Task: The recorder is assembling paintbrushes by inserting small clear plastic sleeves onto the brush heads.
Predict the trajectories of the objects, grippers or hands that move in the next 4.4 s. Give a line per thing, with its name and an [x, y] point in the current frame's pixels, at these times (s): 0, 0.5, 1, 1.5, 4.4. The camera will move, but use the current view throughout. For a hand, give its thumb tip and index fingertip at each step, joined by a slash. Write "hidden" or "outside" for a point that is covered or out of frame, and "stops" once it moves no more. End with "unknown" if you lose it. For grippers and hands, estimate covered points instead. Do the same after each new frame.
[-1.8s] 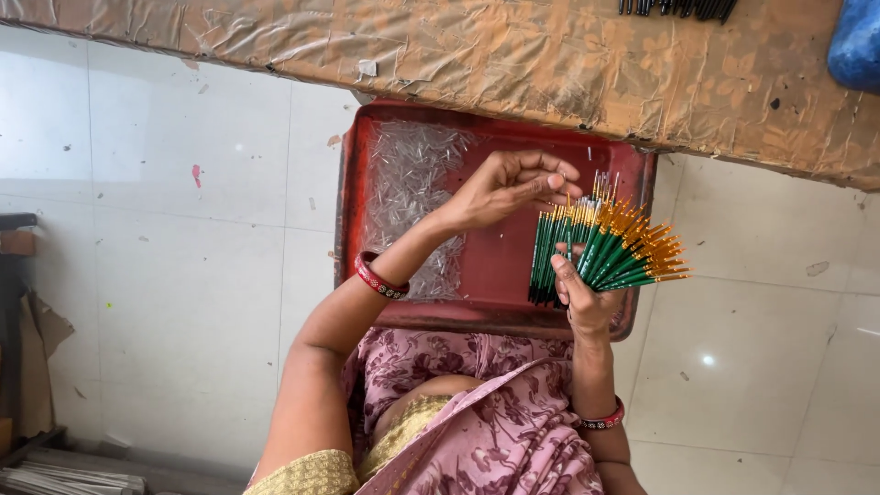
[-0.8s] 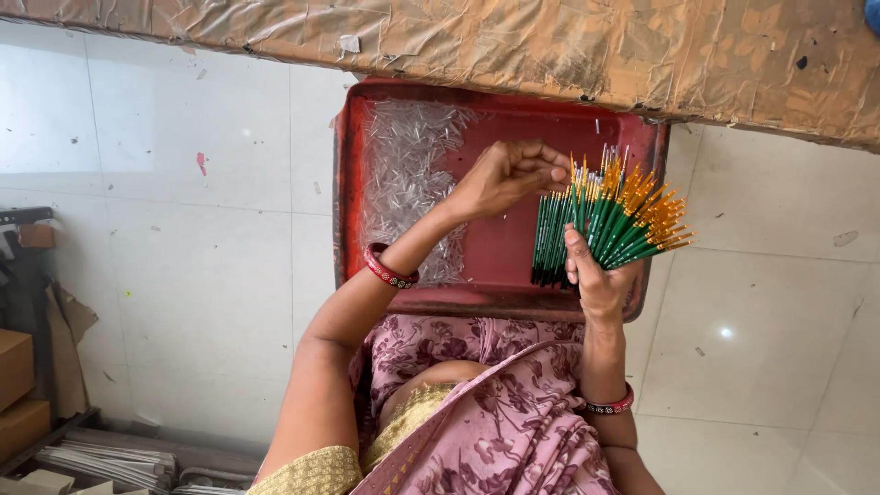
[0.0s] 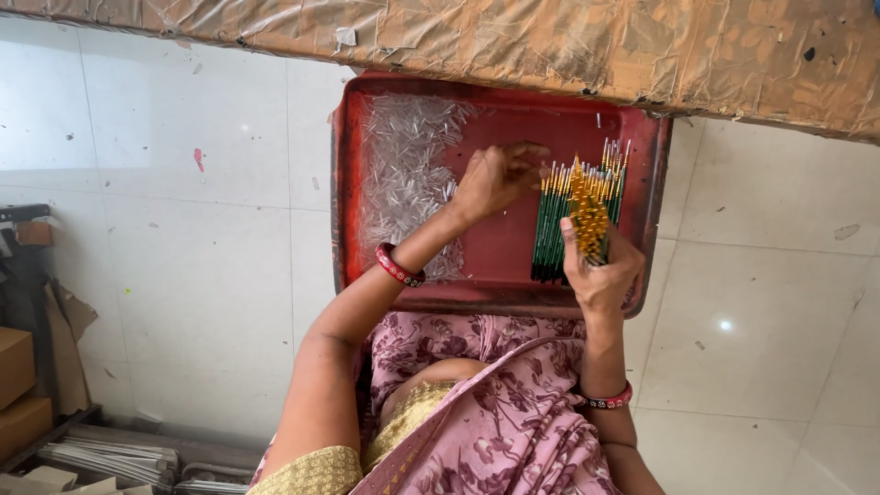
bunch of green paintbrushes: [591, 227] [635, 233] [587, 229] [636, 217] [666, 206]
single green paintbrush: [542, 213] [523, 233] hidden hidden hidden
left hand: [543, 169]/[547, 152] [558, 156]/[574, 150] [556, 171]/[557, 167] [549, 178]/[543, 166] unknown
right hand: [567, 223]/[579, 226] [567, 239]/[579, 228] [558, 231]/[569, 226] [580, 225]/[588, 219] [615, 201]/[608, 209]

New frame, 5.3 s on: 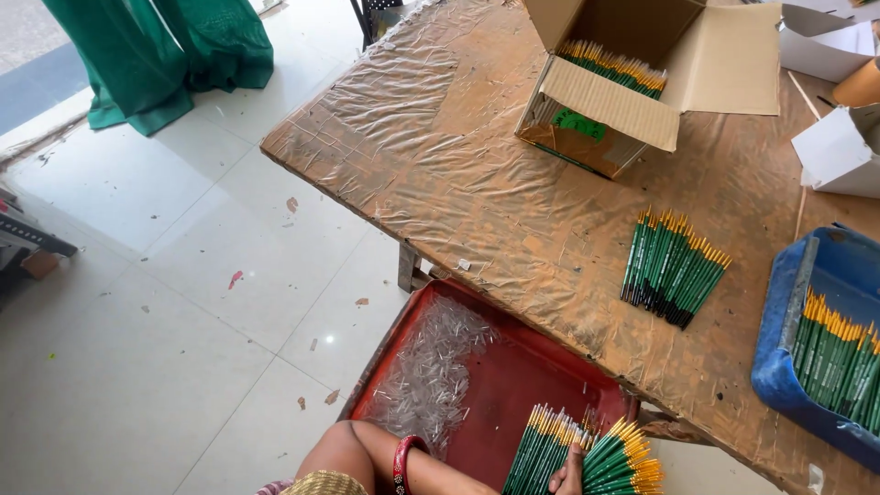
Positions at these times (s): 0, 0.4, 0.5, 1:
bunch of green paintbrushes: [619, 465] [622, 463] [612, 455] [603, 442]
right hand: [577, 457]/[576, 459] [579, 438]/[574, 432] [568, 433]/[573, 432] [555, 423]/[550, 423]

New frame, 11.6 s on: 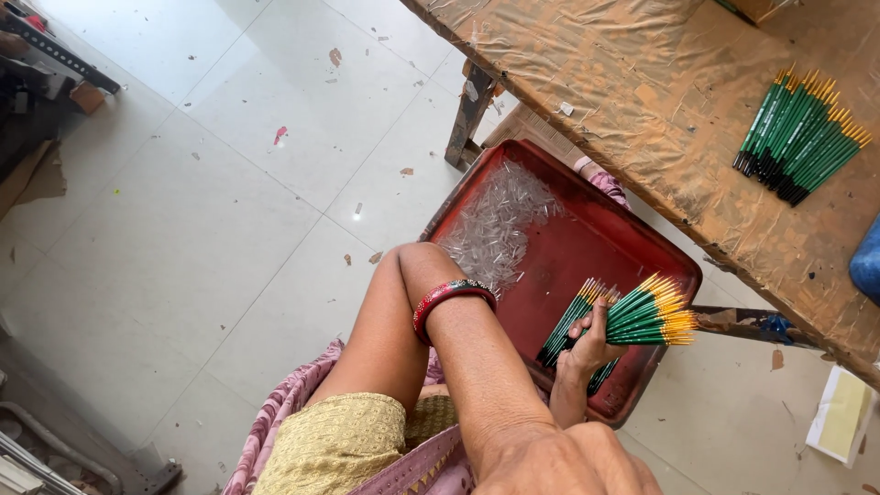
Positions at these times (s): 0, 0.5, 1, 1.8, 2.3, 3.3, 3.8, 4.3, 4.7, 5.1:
bunch of green paintbrushes: [641, 316] [654, 323] [670, 335] [631, 357] [631, 367] [619, 369] [656, 425] [665, 415] [638, 411] [626, 417]
right hand: [601, 302]/[603, 303] [616, 307]/[614, 313] [623, 310]/[624, 316] [596, 333]/[596, 341] [592, 342]/[592, 349] [583, 349]/[584, 349] [626, 391]/[623, 383] [630, 389]/[627, 384] [589, 381]/[597, 386] [573, 379]/[578, 378]

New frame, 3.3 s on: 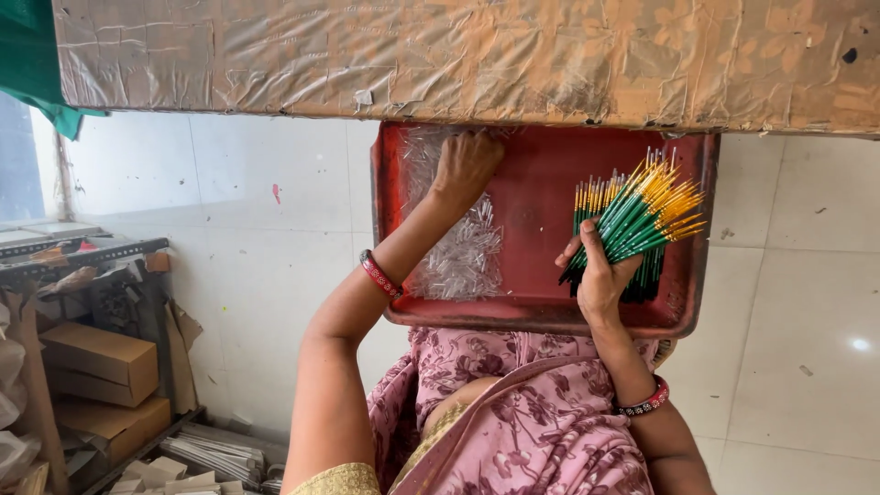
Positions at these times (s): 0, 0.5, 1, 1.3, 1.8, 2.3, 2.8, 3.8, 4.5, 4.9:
bunch of green paintbrushes: [641, 219] [717, 254] [715, 243] [677, 261] [668, 273] [664, 255] [661, 270] [661, 254] [610, 239] [667, 240]
single green paintbrush: hidden hidden hidden [597, 259] [592, 260] [559, 250] [556, 255] hidden hidden hidden
left hand: [481, 155]/[484, 155] [480, 153]/[476, 157] [524, 181]/[529, 173] [565, 198]/[583, 190] [570, 192]/[592, 188] [566, 202]/[566, 184] [559, 178]/[587, 170] [568, 190]/[589, 175] [571, 187]/[575, 172] [579, 193]/[585, 182]
right hand: [588, 224]/[590, 223] [660, 238]/[655, 229] [657, 240]/[655, 233] [607, 260]/[619, 259] [590, 268]/[596, 262] [609, 246]/[616, 256] [589, 265]/[596, 259] [591, 261]/[594, 253] [585, 247]/[600, 250] [611, 245]/[615, 237]

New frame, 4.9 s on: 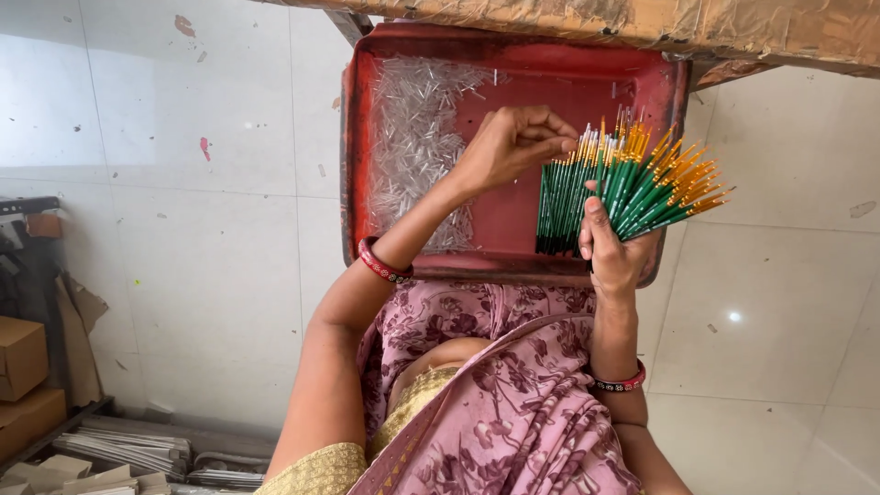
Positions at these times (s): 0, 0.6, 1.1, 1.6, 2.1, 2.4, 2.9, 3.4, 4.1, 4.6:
bunch of green paintbrushes: [649, 193] [638, 207] [593, 181] [557, 171] [578, 161] [654, 168] [632, 191] [632, 204] [636, 183] [638, 204]
left hand: [564, 143]/[569, 133] [570, 138]/[578, 138] [567, 156]/[567, 145] [460, 72]/[463, 68] [469, 74]/[469, 76] [463, 79]/[457, 79] [532, 129]/[546, 115] [550, 129]/[566, 125] [550, 135]/[572, 117] [557, 128]/[574, 125]
right hand: [595, 198]/[597, 190] [573, 215]/[582, 205] [557, 190]/[564, 194] [535, 193]/[539, 185] [552, 183]/[551, 179] [609, 172]/[601, 175] [570, 197]/[577, 186] [563, 208]/[567, 203] [577, 194]/[586, 181] [568, 208]/[579, 201]

